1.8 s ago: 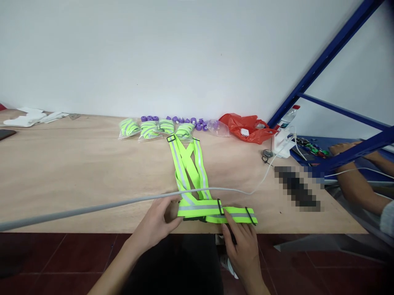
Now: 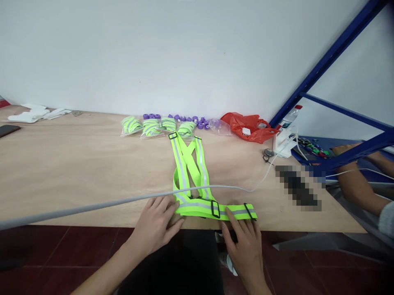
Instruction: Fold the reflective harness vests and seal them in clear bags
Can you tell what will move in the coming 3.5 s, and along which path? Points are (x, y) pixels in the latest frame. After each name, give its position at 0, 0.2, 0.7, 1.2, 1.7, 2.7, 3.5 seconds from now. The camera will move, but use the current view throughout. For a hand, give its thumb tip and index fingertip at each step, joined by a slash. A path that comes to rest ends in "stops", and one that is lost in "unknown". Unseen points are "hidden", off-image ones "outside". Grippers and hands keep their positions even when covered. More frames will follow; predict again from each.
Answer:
left hand: (181, 216)/(181, 206) (184, 212)/(180, 210) (189, 216)/(182, 209) (190, 212)/(195, 206) (202, 218)/(203, 214) (201, 227)/(218, 211) (210, 233)/(220, 217)
right hand: (224, 225)/(227, 207) (235, 227)/(235, 213) (216, 217)/(207, 211) (216, 212)/(210, 203) (217, 214)/(207, 207) (252, 227)/(252, 213) (245, 212)/(246, 201)

